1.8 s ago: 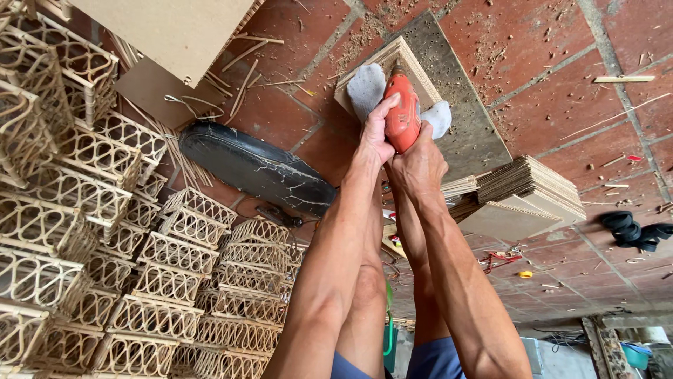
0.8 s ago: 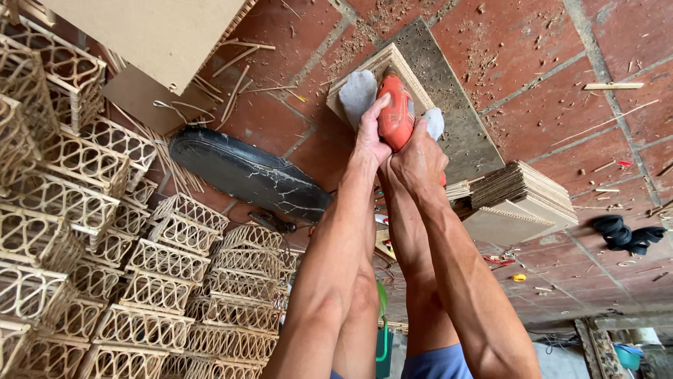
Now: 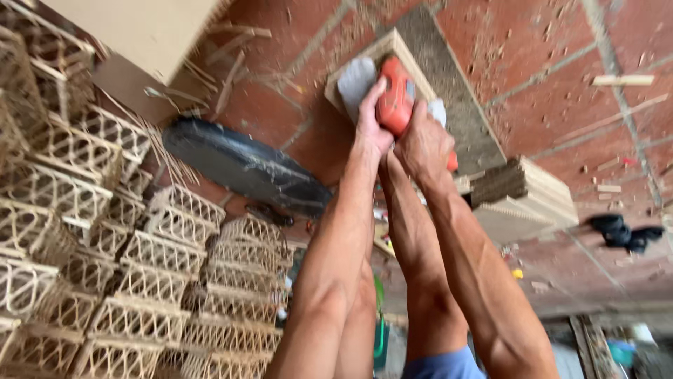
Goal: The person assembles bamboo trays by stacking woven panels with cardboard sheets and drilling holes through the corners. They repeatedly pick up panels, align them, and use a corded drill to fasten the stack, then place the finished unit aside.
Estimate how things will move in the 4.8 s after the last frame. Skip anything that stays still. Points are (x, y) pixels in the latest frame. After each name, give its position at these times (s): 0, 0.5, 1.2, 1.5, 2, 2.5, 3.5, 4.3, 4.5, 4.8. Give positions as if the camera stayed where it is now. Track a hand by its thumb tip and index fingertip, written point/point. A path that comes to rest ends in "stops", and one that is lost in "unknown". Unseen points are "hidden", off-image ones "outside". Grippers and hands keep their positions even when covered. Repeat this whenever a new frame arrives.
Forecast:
red corded drill: (396, 98) (393, 156) (343, 140) (333, 129) (329, 128) (330, 127) (331, 123) (331, 120) stops
left hand: (382, 80)/(400, 84) (377, 143)/(397, 123) (322, 142)/(346, 119) (312, 131)/(337, 108) (311, 127)/(336, 101) (313, 125)/(340, 98) (315, 119)/(342, 94) (313, 116)/(336, 92) stops
right hand: (406, 135)/(418, 116) (404, 202)/(418, 162) (372, 168)/(365, 141) (361, 160)/(352, 130) (350, 163)/(340, 132) (348, 162)/(338, 131) (350, 162)/(340, 125) (351, 157)/(342, 121) (354, 154)/(344, 116) (353, 154)/(344, 115)

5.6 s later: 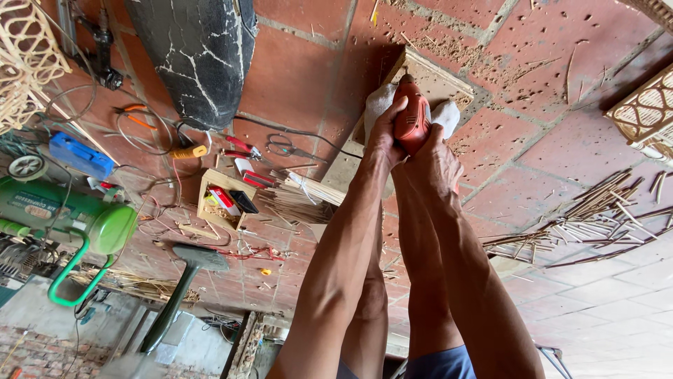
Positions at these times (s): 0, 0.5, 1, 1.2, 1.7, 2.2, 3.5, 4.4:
red corded drill: (411, 116) (412, 112) (414, 108) (416, 109) (422, 103) (429, 112) (530, 255) (359, 219)
left hand: (402, 95)/(418, 98) (402, 92)/(418, 94) (402, 89)/(420, 91) (400, 90)/(418, 89) (397, 84)/(417, 81) (397, 86)/(412, 83) (437, 211)/(444, 160) (376, 42)/(379, 22)
right hand: (408, 158)/(432, 131) (408, 154)/(432, 126) (409, 152)/(430, 125) (411, 152)/(430, 123) (411, 137)/(432, 115) (408, 145)/(430, 119) (433, 226)/(443, 223) (335, 193)/(341, 186)

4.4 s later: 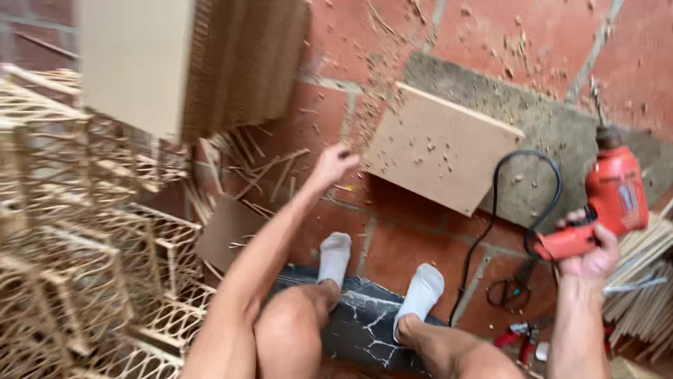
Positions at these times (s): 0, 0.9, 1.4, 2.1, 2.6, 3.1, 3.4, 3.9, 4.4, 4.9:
red corded drill: (612, 198) (508, 240) stops
stack of woven panels with corner holes: (442, 148) (456, 129) (458, 121) (454, 127) (456, 126) (474, 175) (425, 232) (399, 238) (396, 235) (392, 237)
left hand: (358, 160)/(348, 158) (405, 131)/(391, 108) (408, 129)/(397, 109) (396, 128)/(379, 128) (402, 138)/(401, 121) (384, 212)/(387, 172) (362, 233)/(360, 203) (349, 229)/(349, 214) (344, 223)/(341, 202) (341, 221)/(342, 204)
right hand: (602, 218)/(593, 203) (513, 175)/(525, 169) (505, 138)/(505, 142) (492, 145)/(499, 143) (503, 147)/(501, 144) (502, 188)/(507, 179) (456, 237)/(471, 214) (439, 249)/(452, 232) (435, 244)/(445, 223) (462, 202)/(478, 188)

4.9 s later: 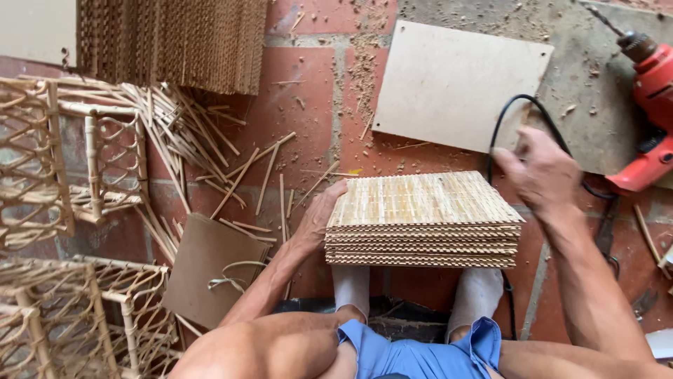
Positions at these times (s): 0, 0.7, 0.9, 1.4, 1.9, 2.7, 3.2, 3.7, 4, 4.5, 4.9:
stack of woven panels with corner holes: (423, 219) (416, 221) (423, 221) (421, 220) (422, 221) (413, 189) (420, 88) outside outside outside outside
single cardboard-backed woven panel: (462, 88) (479, 97) (471, 94) (450, 156) (355, 219) hidden hidden hidden hidden hidden hidden
left hand: (349, 213)/(348, 185) (353, 220)/(349, 187) (360, 220)/(360, 185) (358, 202)/(358, 175) (352, 199)/(338, 167) (344, 188)/(339, 159) (311, 175)/(291, 129) outside outside/(72, 25) outside/(79, 30) (128, 119)/(207, 130)
right hand: (501, 157)/(518, 133) (485, 113)/(521, 57) (479, 110)/(514, 28) (513, 133)/(522, 123) (466, 193)/(467, 185) (468, 200)/(493, 156) (504, 78)/(506, 41) unknown

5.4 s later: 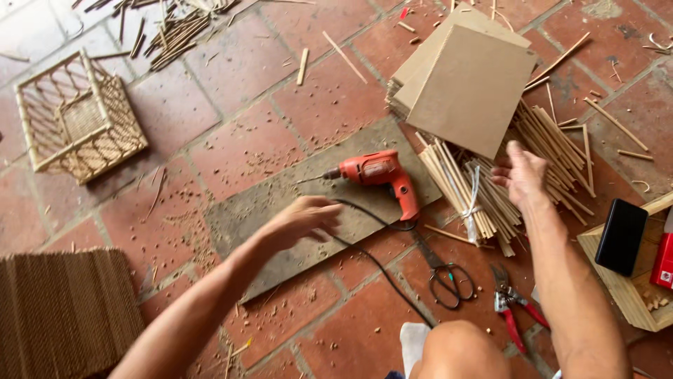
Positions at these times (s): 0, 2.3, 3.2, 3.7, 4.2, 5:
stack of undrilled woven panels: (471, 89) (467, 88) (290, 190) (307, 213) (296, 229) (300, 222)
left hand: (337, 203)/(340, 209) (419, 108)/(416, 111) (234, 231)/(236, 205) (264, 258)/(235, 227) (245, 282)/(216, 243) (253, 278)/(219, 237)
right hand: (512, 141)/(504, 150) (523, 52)/(526, 64) (341, 215)/(335, 182) (349, 227)/(346, 206) (342, 233)/(340, 222) (345, 237)/(344, 228)

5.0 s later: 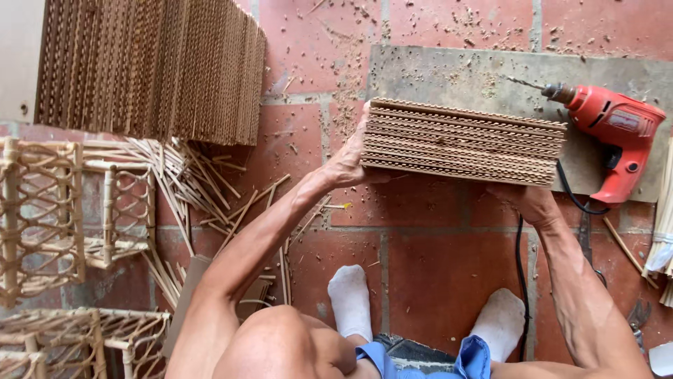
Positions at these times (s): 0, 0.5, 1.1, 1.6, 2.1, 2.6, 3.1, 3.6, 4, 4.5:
stack of undrilled woven panels: (463, 142) (463, 145) (461, 144) (451, 144) (454, 140) (460, 139) (427, 114) (427, 126) (412, 138) (436, 123)
left hand: (369, 167)/(365, 102) (381, 161)/(372, 109) (381, 162)/(377, 110) (378, 165)/(376, 122) (379, 163)/(366, 106) (376, 161)/(370, 105) (362, 117)/(364, 109) (370, 128)/(367, 130) (358, 136)/(356, 136) (380, 114)/(377, 120)
right hand: (486, 187)/(488, 176) (544, 167)/(551, 137) (628, 102)/(633, 89) (564, 206)/(577, 205) (489, 186)/(511, 146) (497, 186)/(508, 152) (490, 131)/(486, 119) (481, 132)/(480, 128) (471, 149)/(473, 146) (490, 127)/(496, 122)

